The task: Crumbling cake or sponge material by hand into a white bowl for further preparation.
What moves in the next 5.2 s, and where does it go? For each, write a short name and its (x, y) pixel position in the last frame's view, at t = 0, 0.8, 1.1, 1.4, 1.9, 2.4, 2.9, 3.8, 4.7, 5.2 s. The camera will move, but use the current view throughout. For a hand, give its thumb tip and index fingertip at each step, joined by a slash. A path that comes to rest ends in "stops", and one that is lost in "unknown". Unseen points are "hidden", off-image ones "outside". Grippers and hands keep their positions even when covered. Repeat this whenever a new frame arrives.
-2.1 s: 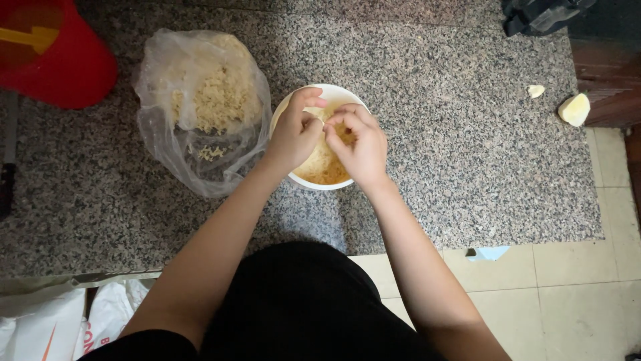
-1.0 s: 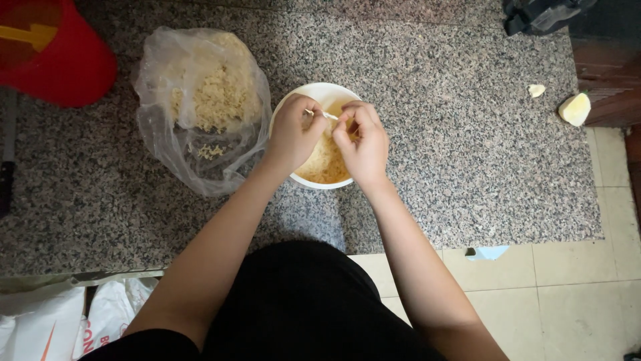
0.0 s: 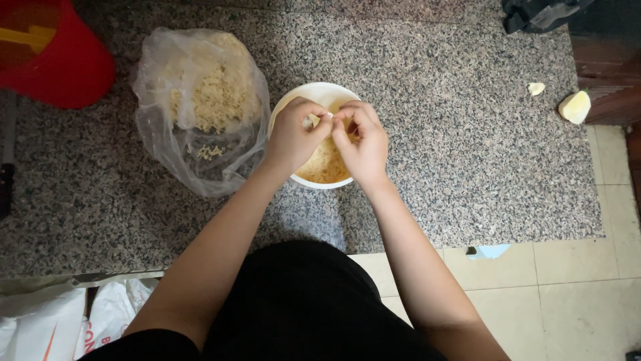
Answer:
left hand: (326, 123)/(326, 119) (321, 120)/(322, 113) (310, 100)/(322, 95) (306, 95)/(316, 87) (312, 122)/(314, 85) (313, 125)/(314, 82) (314, 125)/(314, 84) (324, 120)/(326, 116) stops

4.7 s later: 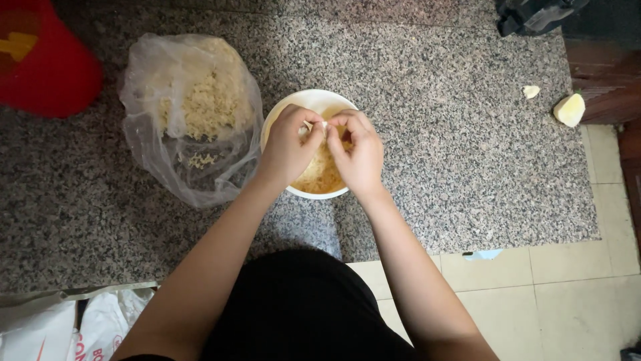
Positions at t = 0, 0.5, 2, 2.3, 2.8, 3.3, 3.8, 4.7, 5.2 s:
left hand: (319, 129)/(319, 126) (320, 132)/(319, 129) (303, 131)/(306, 98) (304, 131)/(305, 96) (304, 128)/(303, 94) (303, 129)/(304, 96) (298, 125)/(298, 93) (304, 130)/(305, 98) (320, 135)/(322, 130)
right hand: (331, 129)/(331, 126) (337, 129)/(339, 127) (317, 138)/(318, 129) (325, 133)/(328, 130) (319, 137)/(321, 129) (330, 131)/(334, 130) (329, 135)/(332, 134) (326, 132)/(328, 131) (335, 123)/(337, 122)

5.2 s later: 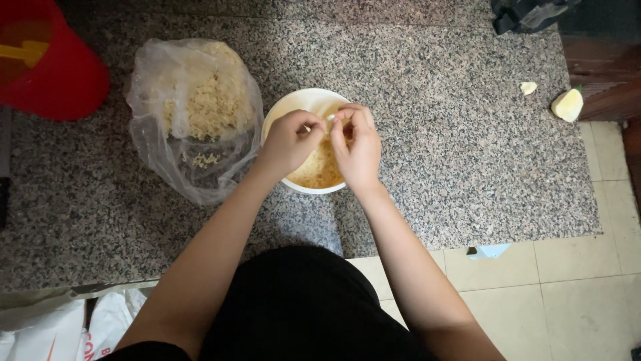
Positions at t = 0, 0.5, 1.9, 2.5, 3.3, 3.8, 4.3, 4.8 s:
pale sponge cake piece: (319, 124) (320, 119) (296, 115) (308, 121) (307, 118) (307, 118) (309, 119) (301, 113)
left hand: (321, 132)/(322, 128) (319, 124)/(321, 120) (304, 109)/(307, 114) (303, 128)/(306, 95) (304, 124)/(301, 95) (307, 121)/(298, 93) (311, 124)/(300, 95) (307, 120)/(298, 94)
right hand: (335, 120)/(337, 119) (328, 129)/(330, 125) (336, 127)/(340, 124) (317, 132)/(316, 126) (324, 130)/(328, 117) (329, 131)/(336, 130) (320, 132)/(327, 129) (330, 131)/(337, 130)

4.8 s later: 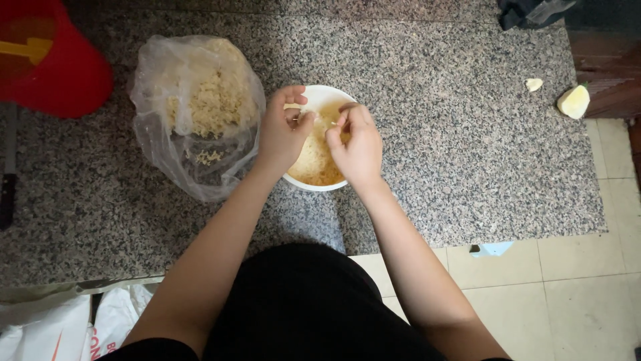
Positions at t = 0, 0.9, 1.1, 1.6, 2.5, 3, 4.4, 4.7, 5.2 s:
pale sponge cake piece: (303, 110) (312, 116) (310, 116) (310, 115) (313, 115) stops
left hand: (309, 117)/(301, 91) (313, 125)/(307, 95) (315, 125)/(307, 94) (304, 113)/(304, 92) (306, 122)/(303, 92) (306, 121)/(314, 104) (313, 123)/(314, 106) (304, 116)/(311, 106) (311, 121)/(316, 111)
right hand: (333, 129)/(340, 127) (324, 131)/(331, 120) (326, 129)/(331, 125) (331, 131)/(336, 127) (330, 130)/(337, 130) (328, 124)/(332, 123) (326, 126)/(328, 125) (331, 121)/(332, 123) (321, 129)/(327, 122)

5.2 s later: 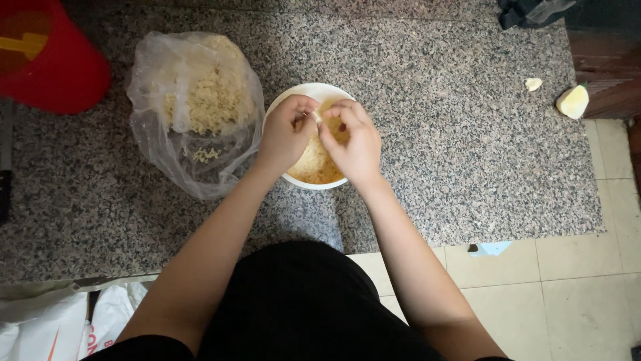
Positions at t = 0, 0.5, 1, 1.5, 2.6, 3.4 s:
right hand: (322, 127)/(328, 120) (327, 120)/(327, 120) (327, 123)/(330, 122) (332, 125)/(337, 125) (338, 126)/(340, 131) (333, 121)/(335, 122)

